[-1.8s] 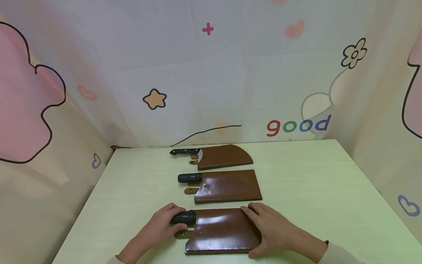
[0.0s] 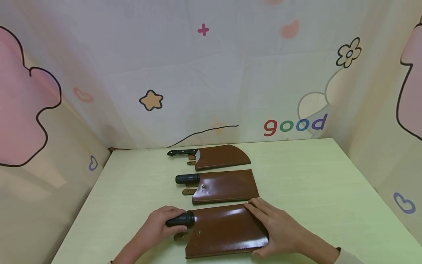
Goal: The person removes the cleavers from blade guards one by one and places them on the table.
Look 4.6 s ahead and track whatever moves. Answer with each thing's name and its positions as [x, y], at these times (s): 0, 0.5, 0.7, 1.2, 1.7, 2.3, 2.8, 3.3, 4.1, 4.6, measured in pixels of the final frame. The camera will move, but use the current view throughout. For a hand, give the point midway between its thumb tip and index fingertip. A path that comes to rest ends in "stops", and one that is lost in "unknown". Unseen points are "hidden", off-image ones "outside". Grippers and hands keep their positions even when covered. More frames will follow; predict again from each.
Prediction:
black-bladed cleaver: [185, 219] [183, 219] [187, 219] [186, 222] [183, 222] [180, 222] [179, 222] [178, 223] [169, 231] [167, 235]
rectangular brown leather blade guard: [228, 230] [230, 231] [233, 231] [236, 229] [240, 227] [247, 227] [253, 227] [259, 228] [273, 231] [277, 234]
left hand: [193, 214] [190, 214] [186, 213] [180, 211] [176, 208] [169, 208] [165, 209] [162, 210] [151, 216] [151, 218]
right hand: [247, 221] [249, 221] [252, 221] [256, 220] [260, 220] [267, 219] [273, 220] [277, 221] [289, 225] [294, 227]

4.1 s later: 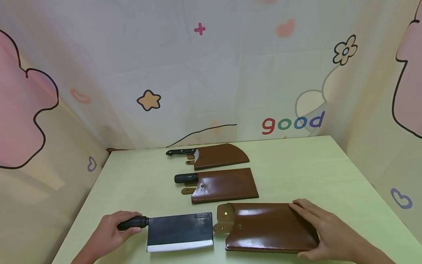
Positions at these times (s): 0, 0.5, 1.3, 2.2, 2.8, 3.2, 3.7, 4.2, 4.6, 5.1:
left hand: [150, 216] [150, 218] [151, 222] [155, 210] [168, 181] [183, 173] [191, 169] [196, 172] [196, 174] [195, 176]
right hand: [288, 222] [292, 224] [292, 225] [289, 219] [274, 197] [260, 186] [248, 179] [242, 177] [238, 177] [239, 180]

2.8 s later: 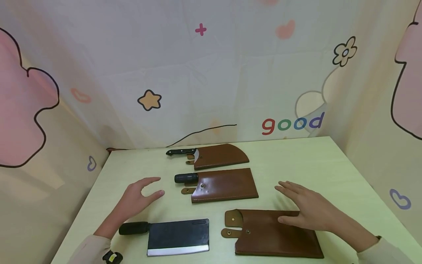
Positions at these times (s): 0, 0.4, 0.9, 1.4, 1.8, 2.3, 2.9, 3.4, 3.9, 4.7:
left hand: [168, 181] [183, 173] [191, 169] [196, 172] [196, 174] [195, 176] [195, 173] stops
right hand: [274, 197] [260, 186] [248, 179] [242, 177] [238, 177] [239, 181] [241, 179] stops

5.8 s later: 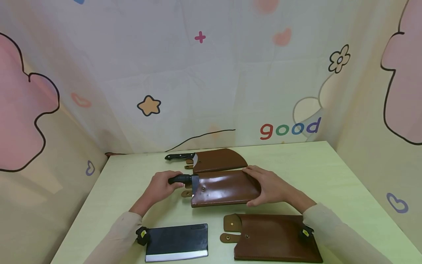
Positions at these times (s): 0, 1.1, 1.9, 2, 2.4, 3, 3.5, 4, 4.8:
black-bladed cleaver: [186, 180] [187, 185] [184, 187] [183, 187] [183, 187] [178, 188] [174, 195] [173, 198] [174, 199]
rectangular brown leather blade guard: [227, 188] [236, 188] [241, 187] [242, 187] [245, 186] [252, 185] [257, 189] [258, 191] [255, 193]
left hand: [188, 177] [179, 177] [171, 177] [170, 178] [167, 178] [159, 179] [155, 185] [155, 188] [159, 185]
right hand: [244, 183] [252, 183] [257, 183] [258, 183] [261, 183] [268, 183] [272, 186] stops

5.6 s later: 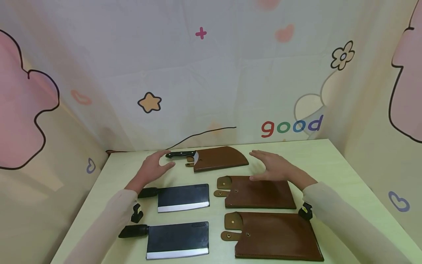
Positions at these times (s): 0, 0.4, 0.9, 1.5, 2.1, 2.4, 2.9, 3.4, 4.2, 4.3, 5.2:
curved brown leather blade guard: [220, 158] [220, 158] [220, 158] [220, 159] [219, 159] [220, 156] [220, 155] [222, 154] [225, 156] [225, 156] [232, 155]
left hand: [177, 156] [183, 151] [184, 151] [184, 152] [184, 153] [183, 152] [181, 150] [184, 150] [180, 152] [180, 152] [175, 152]
right hand: [249, 163] [241, 157] [237, 156] [233, 157] [232, 157] [234, 155] [236, 154] [238, 154] [240, 156] [240, 155] [247, 155]

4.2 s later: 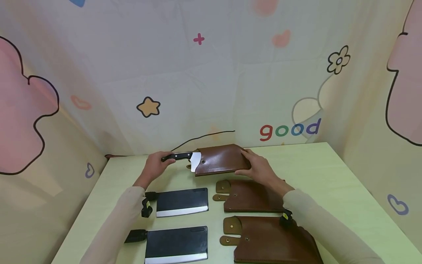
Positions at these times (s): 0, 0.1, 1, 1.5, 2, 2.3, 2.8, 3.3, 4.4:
silver cleaver with riveted black handle: [186, 156] [186, 156] [189, 159] [188, 160] [187, 159] [186, 160] [184, 160] [180, 163] [177, 170]
curved brown leather blade guard: [223, 159] [223, 159] [231, 159] [233, 160] [236, 160] [239, 159] [243, 159] [247, 160] [248, 164]
left hand: [179, 155] [178, 156] [174, 156] [172, 156] [168, 156] [165, 155] [160, 156] [155, 159] [154, 164]
right hand: [238, 159] [239, 159] [246, 159] [248, 160] [251, 160] [253, 160] [258, 160] [263, 160] [263, 163]

